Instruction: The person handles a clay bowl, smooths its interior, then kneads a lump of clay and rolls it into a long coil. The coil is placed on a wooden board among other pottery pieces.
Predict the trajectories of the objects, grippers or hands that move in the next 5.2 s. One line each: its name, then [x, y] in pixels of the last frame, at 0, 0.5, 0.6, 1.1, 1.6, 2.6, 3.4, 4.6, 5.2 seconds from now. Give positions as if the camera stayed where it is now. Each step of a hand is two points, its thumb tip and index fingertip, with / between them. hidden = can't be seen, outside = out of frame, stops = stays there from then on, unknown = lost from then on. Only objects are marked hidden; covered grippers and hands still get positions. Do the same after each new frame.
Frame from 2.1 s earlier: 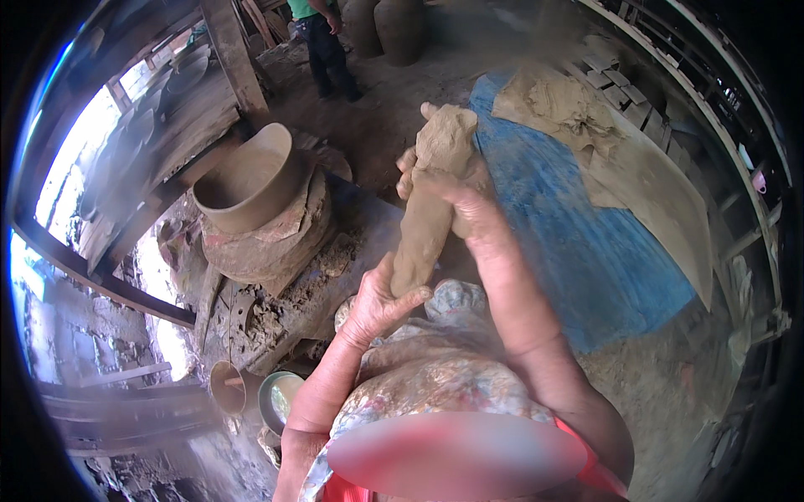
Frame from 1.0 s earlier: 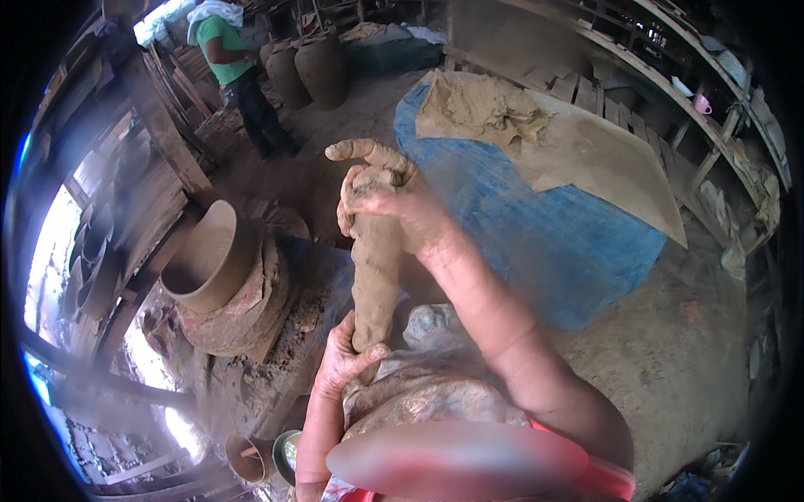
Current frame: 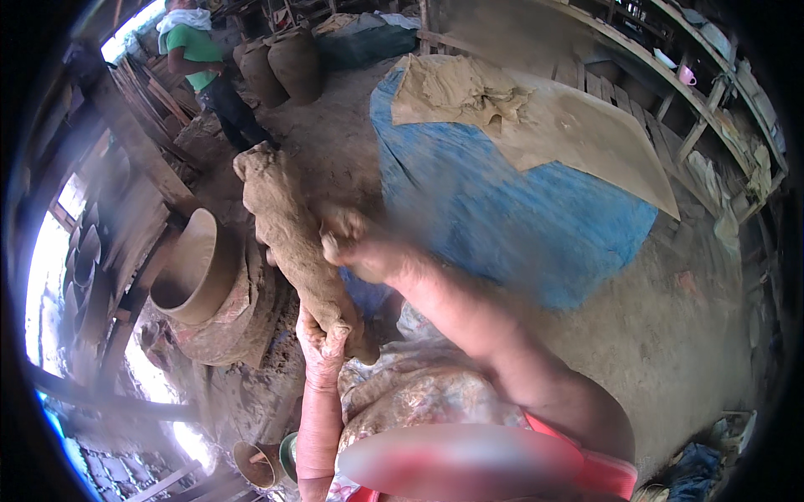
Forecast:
thick clay coil: [301, 251] [314, 247] [300, 253] [314, 239] [311, 260] [336, 240] [352, 211] [332, 196] [318, 215]
oval clay bowl: [193, 267] [193, 267] [193, 267] [193, 267] [193, 267] [193, 267] [193, 267] [190, 277] [181, 295]
round pottery turntable: [229, 321] [229, 321] [229, 321] [229, 321] [229, 321] [229, 321] [229, 321] [217, 317] [211, 322]
left hand: [348, 326]/[324, 281] [352, 320]/[330, 289] [340, 328]/[328, 291] [348, 338]/[304, 275] [346, 328]/[322, 283] [304, 323]/[352, 291] [387, 338]/[360, 307] [286, 336]/[246, 317] [249, 331]/[222, 326]
right hand: [326, 251]/[273, 208] [284, 252]/[284, 184] [300, 242]/[281, 173] [295, 272]/[293, 235] [308, 294]/[280, 248] [315, 284]/[311, 253] [311, 239]/[316, 215] [322, 188]/[316, 151] [312, 198]/[307, 166]

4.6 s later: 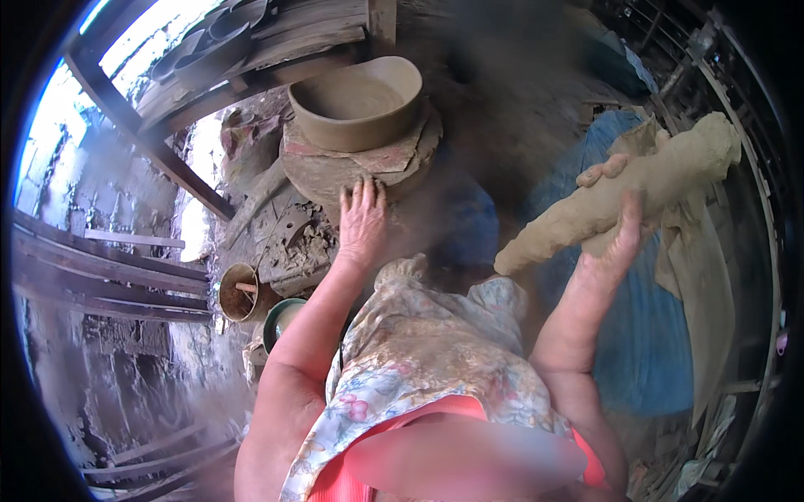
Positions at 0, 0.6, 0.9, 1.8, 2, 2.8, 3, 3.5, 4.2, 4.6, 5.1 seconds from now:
thick clay coil: [622, 195] [596, 192] [584, 187] [496, 137] [465, 108] [445, 101] [431, 109] [415, 115] [402, 121] [396, 115] [393, 113]
oval clay bowl: [357, 103] [332, 109] [326, 116] [324, 118] [324, 118] [324, 107] [324, 106] [329, 101] [342, 96] [343, 93] [348, 92]
round pottery turntable: [361, 158] [354, 158] [352, 161] [374, 159] [374, 159] [371, 149] stops
left hand: [391, 224]/[375, 180] [367, 193]/[344, 167] [385, 206]/[367, 173] [367, 189]/[364, 155] [348, 154]/[341, 130] [372, 137]/[351, 122] [368, 134]/[349, 113] [370, 129]/[358, 112] [385, 133]/[375, 102] [377, 136]/[373, 102] [388, 128]/[373, 105]
right hand: [634, 188]/[632, 150] [621, 185]/[613, 149] [614, 181]/[606, 127] [574, 106]/[555, 74] [525, 74]/[498, 66] [502, 67]/[485, 63] [501, 70]/[484, 70] [486, 84]/[475, 82] [470, 94]/[465, 98] [467, 94]/[459, 91] [469, 95]/[460, 88]

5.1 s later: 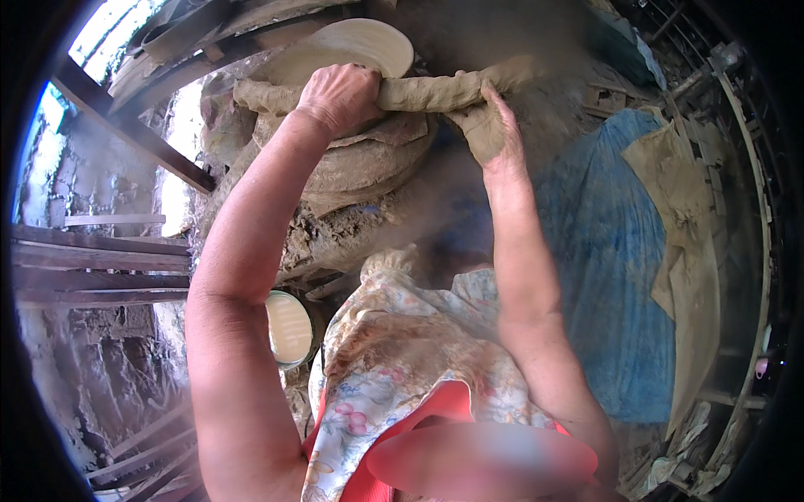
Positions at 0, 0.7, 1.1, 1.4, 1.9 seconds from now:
thick clay coil: [387, 94] [385, 98] [389, 99] [378, 106] [371, 113]
oval clay bowl: [333, 68] [337, 70] [345, 72] [351, 72] [361, 71]
left hand: [381, 111]/[364, 82] [384, 121]/[372, 76] [389, 114]/[373, 87] [401, 123]/[393, 91] [406, 133]/[397, 91]
right hand: [483, 81]/[471, 70] [458, 91]/[455, 84] [463, 88]/[461, 76] [453, 99]/[455, 88] [437, 104]/[437, 93]

